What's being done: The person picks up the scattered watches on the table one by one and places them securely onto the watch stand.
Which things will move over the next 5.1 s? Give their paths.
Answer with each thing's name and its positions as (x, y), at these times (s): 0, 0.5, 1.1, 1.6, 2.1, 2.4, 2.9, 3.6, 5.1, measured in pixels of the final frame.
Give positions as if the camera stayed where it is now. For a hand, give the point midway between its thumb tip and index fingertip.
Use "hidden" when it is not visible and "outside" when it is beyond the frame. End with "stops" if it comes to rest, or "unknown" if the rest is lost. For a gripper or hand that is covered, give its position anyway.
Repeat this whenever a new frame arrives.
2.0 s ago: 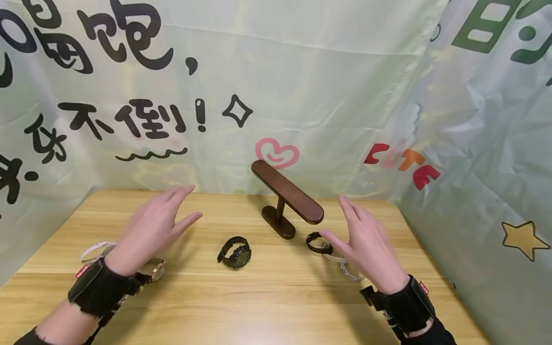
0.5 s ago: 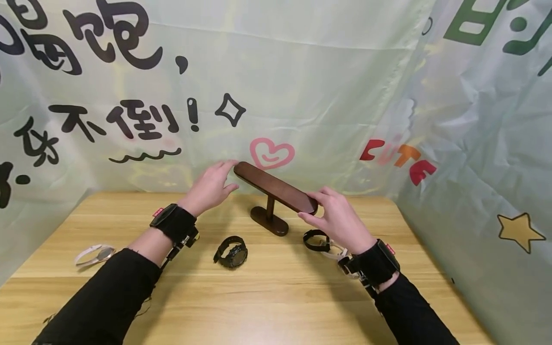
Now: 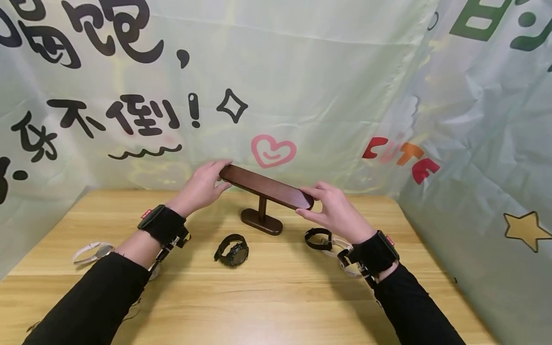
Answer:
dark wooden T-shaped watch stand: (265, 191) (258, 192) (254, 195) stops
left hand: (234, 172) (222, 183) (215, 191) (212, 193) (210, 217) (226, 242) (241, 251) (239, 253) (245, 252)
right hand: (303, 202) (301, 197) (299, 195) (299, 195) (310, 198) (313, 206) (300, 228) (288, 243) (285, 243)

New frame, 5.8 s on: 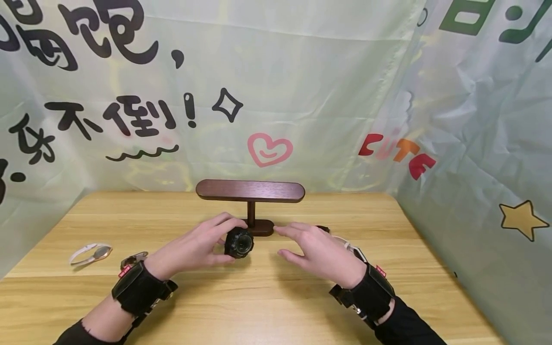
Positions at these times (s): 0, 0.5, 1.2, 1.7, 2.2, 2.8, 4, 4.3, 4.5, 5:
chunky black digital sports watch: (240, 243) (243, 241) (248, 240) (251, 242) (252, 242) (252, 237) (256, 235) (257, 232) (257, 229) (259, 223)
left hand: (245, 246) (247, 244) (252, 245) (255, 246) (257, 248) (255, 237) (246, 231) stops
right hand: (279, 241) (275, 247) (268, 256) (265, 262) (263, 267) (267, 260) (274, 247) (277, 241) (277, 235) (278, 227)

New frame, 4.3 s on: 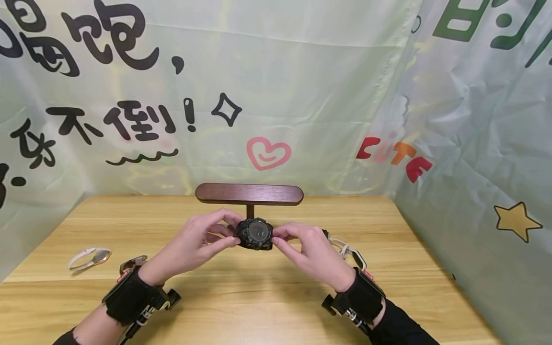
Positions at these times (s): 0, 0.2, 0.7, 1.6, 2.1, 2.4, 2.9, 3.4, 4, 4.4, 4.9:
chunky black digital sports watch: (256, 234) (256, 231) (258, 225) (263, 232) (267, 233) (269, 232) (280, 228) (300, 222) (315, 215) (317, 208) (313, 198)
left hand: (245, 234) (245, 235) (247, 237) (255, 254) (259, 255) (261, 256) (250, 238) (223, 205) (215, 196) stops
right hand: (276, 243) (276, 238) (276, 229) (268, 236) (271, 235) (273, 235) (285, 231) (304, 224) (320, 217) (322, 209) (317, 201)

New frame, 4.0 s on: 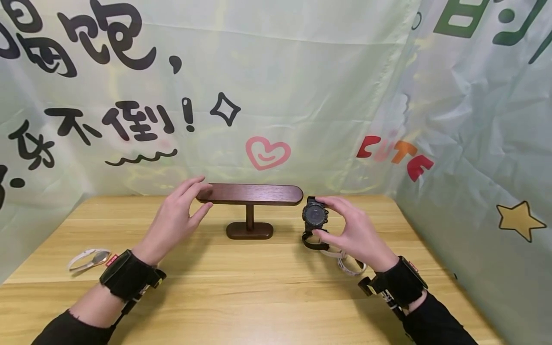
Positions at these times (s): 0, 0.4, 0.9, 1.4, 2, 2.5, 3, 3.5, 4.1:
chunky black digital sports watch: (315, 215) (316, 207) (312, 198) (304, 195) (292, 194) (280, 195) (269, 195) (262, 194) (260, 194)
right hand: (319, 217) (321, 209) (317, 201) (309, 196) (296, 195) (284, 197) (274, 196) (267, 197) (265, 197)

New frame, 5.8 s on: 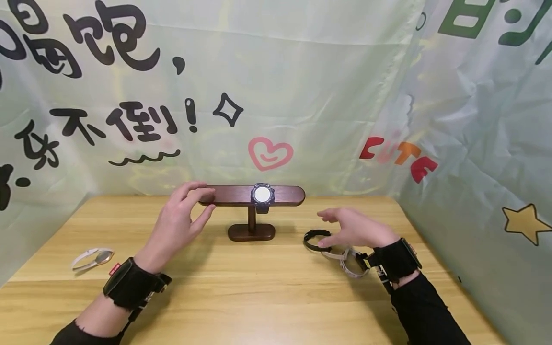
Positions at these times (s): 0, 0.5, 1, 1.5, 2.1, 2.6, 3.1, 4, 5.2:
black analog watch with round dial: (317, 241) (317, 241) (319, 241) (317, 240) (312, 241) (304, 246) (296, 250) (276, 257) (266, 260)
left hand: (217, 200) (224, 205) (233, 212) (237, 217) (241, 222) (247, 228) (251, 236) (258, 245) (260, 253)
right hand: (321, 229) (327, 245) (325, 244) (323, 241) (318, 242) (309, 246) (301, 251) (278, 255) (265, 258)

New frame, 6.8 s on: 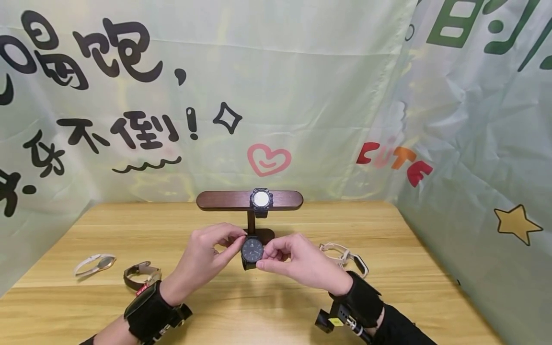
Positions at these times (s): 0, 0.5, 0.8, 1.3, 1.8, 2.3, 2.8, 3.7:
black analog watch with round dial: (252, 251) (253, 242) (256, 240) (253, 241) (252, 243) (242, 234) (214, 224) (183, 207)
left hand: (248, 240) (249, 237) (254, 241) (258, 243) (257, 245) (245, 238) (219, 226) (187, 209)
right hand: (264, 269) (266, 260) (267, 258) (266, 258) (265, 257) (275, 238) (294, 218) (302, 198)

